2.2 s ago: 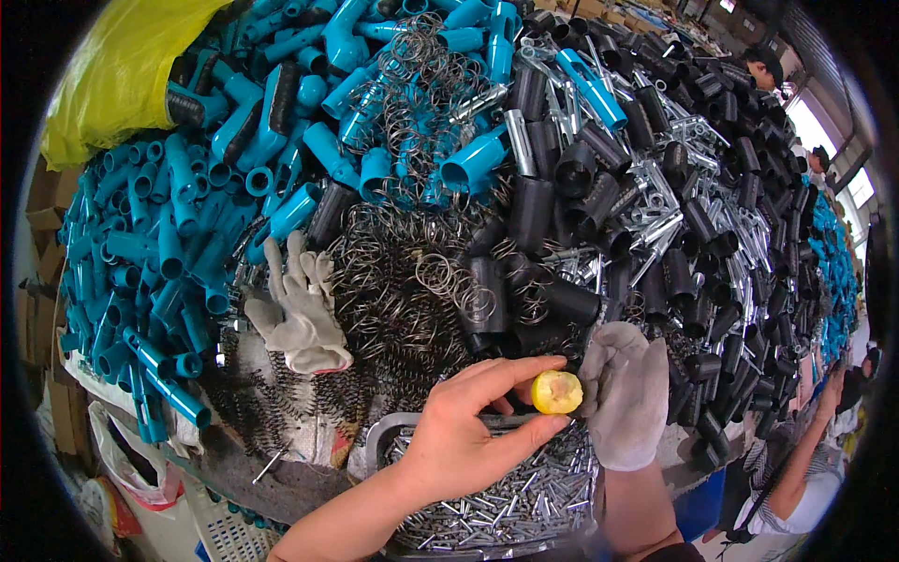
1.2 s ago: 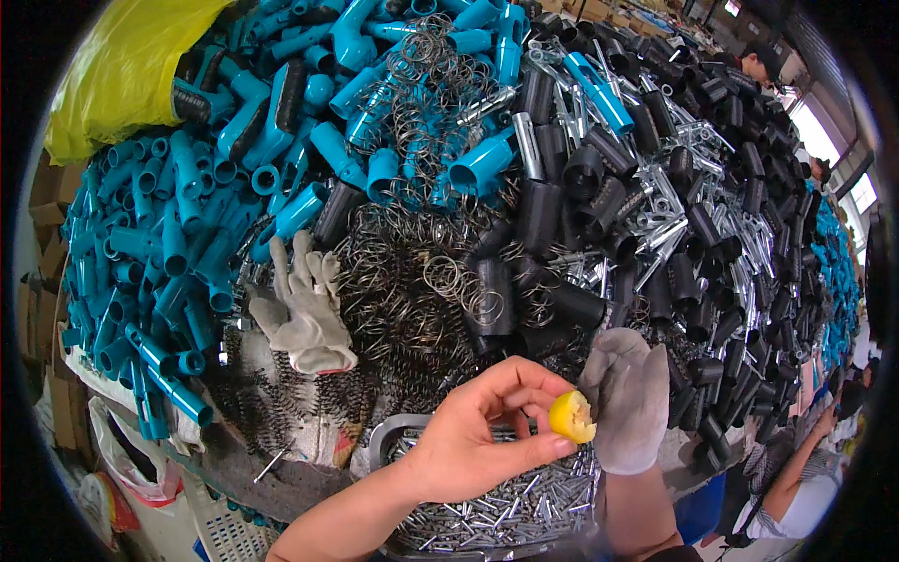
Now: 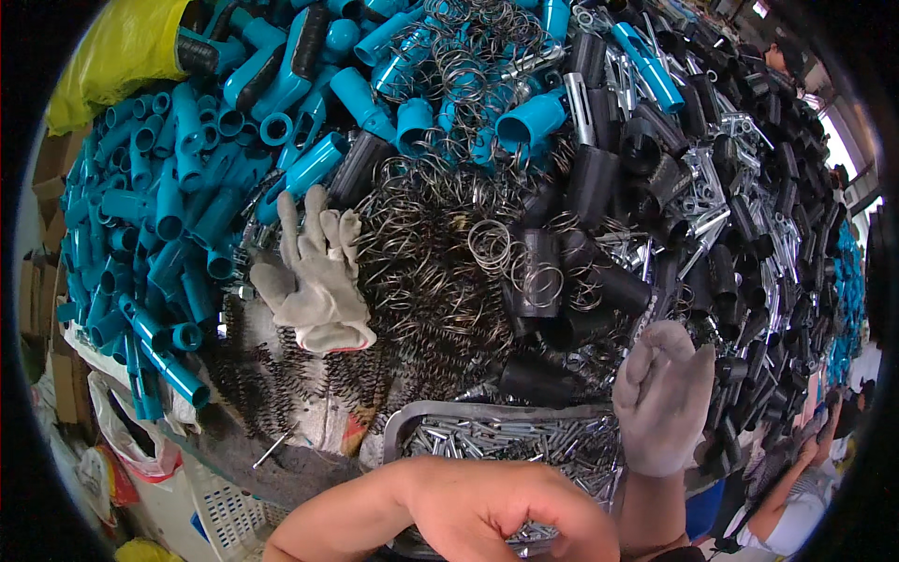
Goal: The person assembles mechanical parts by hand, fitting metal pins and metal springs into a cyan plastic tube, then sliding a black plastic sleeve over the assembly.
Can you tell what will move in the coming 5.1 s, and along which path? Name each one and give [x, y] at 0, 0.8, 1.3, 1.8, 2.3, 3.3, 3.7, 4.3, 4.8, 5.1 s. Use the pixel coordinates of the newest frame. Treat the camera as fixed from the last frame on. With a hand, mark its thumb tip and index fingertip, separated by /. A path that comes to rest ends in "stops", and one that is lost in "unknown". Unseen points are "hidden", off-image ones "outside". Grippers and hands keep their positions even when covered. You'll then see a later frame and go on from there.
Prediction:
left hand: outside outside outside outside [586, 553]/[646, 517] unknown
right hand: [720, 343]/[647, 331] [721, 346]/[647, 332] [725, 348]/[650, 336] [728, 345]/[657, 332] [711, 341]/[647, 335] [671, 335]/[604, 320] [663, 323]/[604, 312] [667, 269]/[618, 246] [679, 282]/[631, 259] [686, 308]/[634, 296]

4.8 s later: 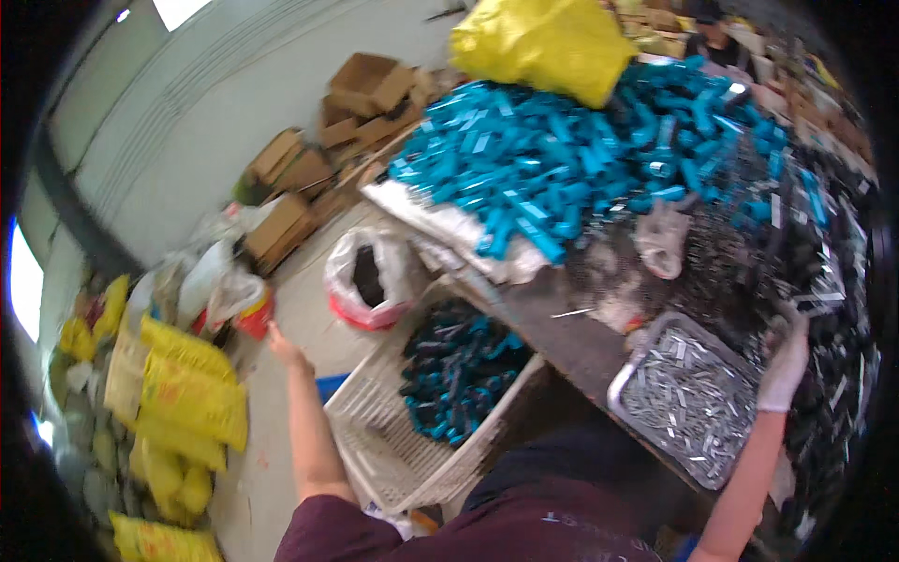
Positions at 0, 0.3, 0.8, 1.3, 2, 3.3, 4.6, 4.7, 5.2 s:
white work glove: [662, 240] [662, 240] [697, 217] [763, 298] [787, 317] [744, 272] [738, 301] [729, 300] [713, 306]
left hand: [291, 320]/[296, 316] [507, 273]/[494, 257] [705, 233]/[691, 231] [758, 319]/[745, 314] [757, 342]/[766, 331] [750, 254]/[772, 252] [768, 298]/[765, 281] [757, 303]/[751, 283] [732, 329]/[744, 278]
right hand: [805, 315]/[787, 306] [802, 318]/[782, 313] [773, 336]/[773, 336] [745, 338]/[767, 321] [770, 336]/[776, 331] [704, 346]/[707, 344] [715, 365]/[725, 358] [724, 367]/[744, 353] [711, 362]/[734, 334]

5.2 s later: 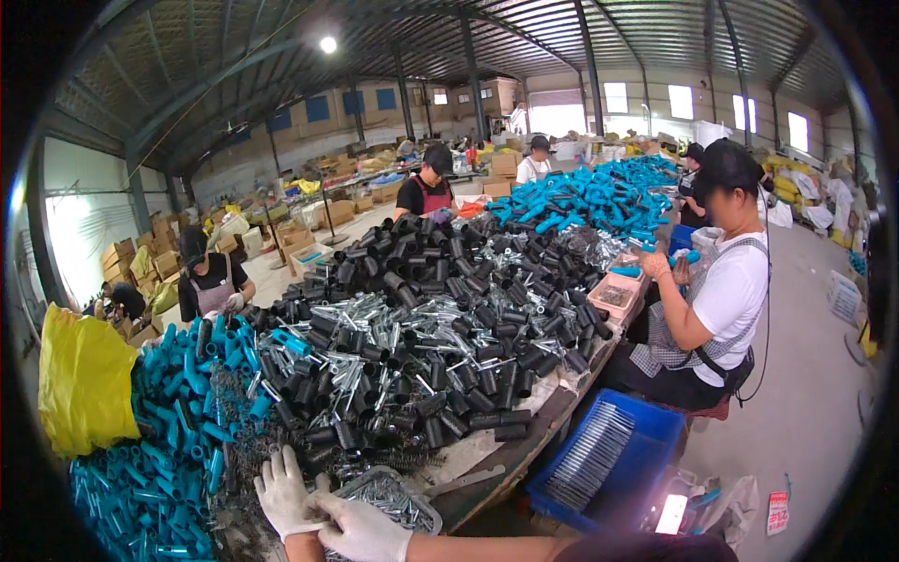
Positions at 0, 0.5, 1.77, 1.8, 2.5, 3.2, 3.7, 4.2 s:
grooved metal cylinder: hidden hidden hidden hidden [489, 412] [456, 473] [440, 477] [456, 475]
left hand: [322, 482]/[288, 456] [296, 474]/[251, 438] [277, 555]/[276, 547] [276, 554]/[276, 547] [289, 557]/[285, 551] [289, 549]/[285, 543] [287, 551]/[287, 547] [304, 552]/[296, 543]
right hand: [317, 524]/[306, 498] [320, 557]/[307, 544] [406, 336]/[412, 334] [415, 332]/[422, 331] [470, 408]/[471, 416] [444, 475]/[457, 461] [433, 478]/[440, 472] [442, 478]/[449, 469]

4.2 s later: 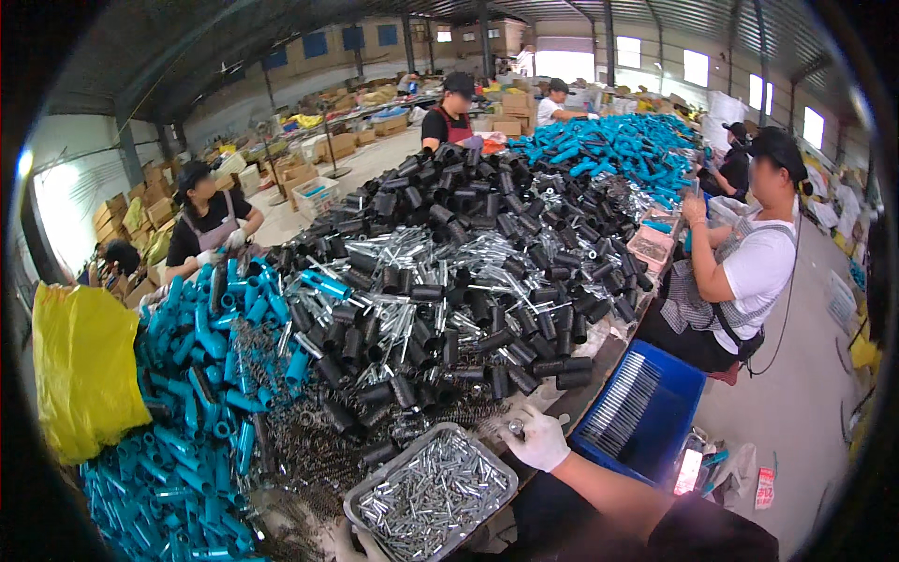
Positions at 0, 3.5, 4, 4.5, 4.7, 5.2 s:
grooved metal cylinder: [515, 427] hidden [414, 508] [343, 532] [343, 531] [350, 530]
left hand: [359, 529]/[347, 519] [445, 484]/[449, 484] [402, 526]/[375, 505] [351, 540]/[363, 542] [345, 540]/[359, 543] [355, 540]/[366, 541]
right hand: [501, 431]/[508, 421] [429, 466]/[414, 473] [451, 513]/[457, 516] [445, 432]/[450, 419] [404, 440]/[419, 423] [395, 410]/[405, 396]

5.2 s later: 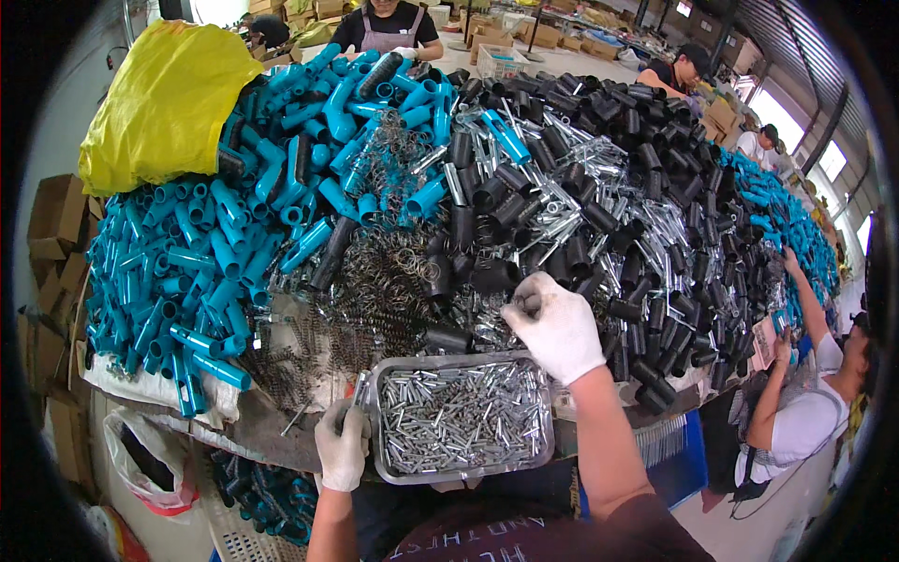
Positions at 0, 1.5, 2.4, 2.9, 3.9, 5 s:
grooved metal cylinder: [358, 395] [291, 382] [299, 402] hidden hidden [433, 433]
blue plastic bin of metal pins: [660, 457] [660, 457] [642, 472] [649, 471] stops
left hand: [356, 409]/[365, 416] [281, 390]/[301, 384] [286, 400]/[307, 397] [296, 393]/[299, 377] [296, 399]/[298, 384] [460, 452]/[461, 455]
right hand: [506, 310]/[524, 302] [622, 464]/[621, 465] [631, 506]/[651, 499] [571, 277]/[642, 227] [608, 457]/[615, 456] [486, 413]/[472, 420]

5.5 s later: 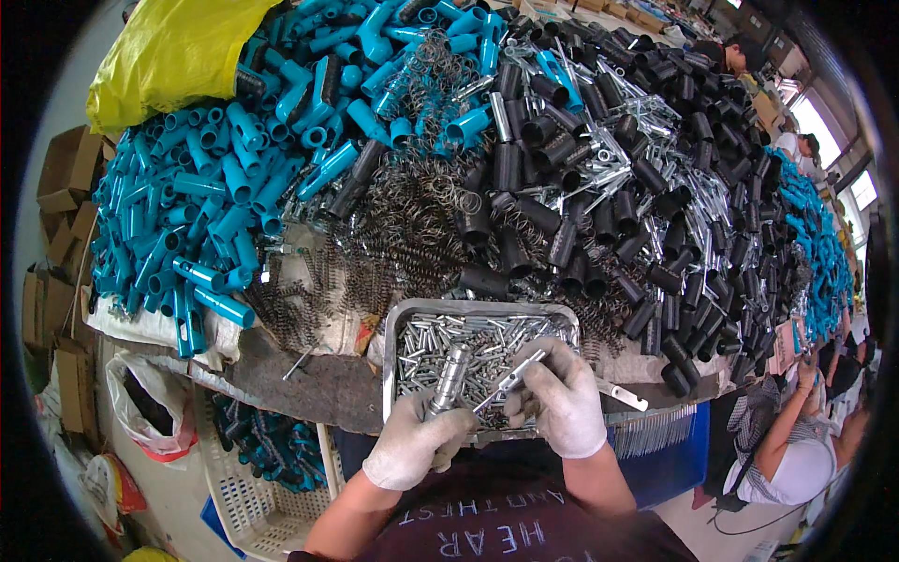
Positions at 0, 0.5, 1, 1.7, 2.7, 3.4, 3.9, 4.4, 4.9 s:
grooved metal cylinder: [449, 381] [439, 400] [447, 394] [445, 398] [476, 390] [487, 411] [487, 399] [491, 392] [497, 400]
long metal pin: [510, 381] [510, 392] [498, 400] [497, 396] [531, 387] [534, 385] [541, 380] [550, 383] [556, 394]
left hand: [469, 413]/[466, 423] [461, 425]/[455, 428] [470, 428]/[462, 431] [470, 420]/[463, 421] [499, 417]/[492, 425] [506, 425]/[493, 426] [514, 420]/[510, 422] [517, 421]/[512, 426] [530, 429]/[514, 436]
right hand: [530, 361]/[518, 360] [524, 386]/[511, 378] [594, 397]/[598, 388] [617, 355]/[617, 353] [545, 403]/[547, 400] [552, 398]/[558, 398] [556, 391]/[563, 390] [551, 402]/[559, 404] [549, 406]/[565, 352]

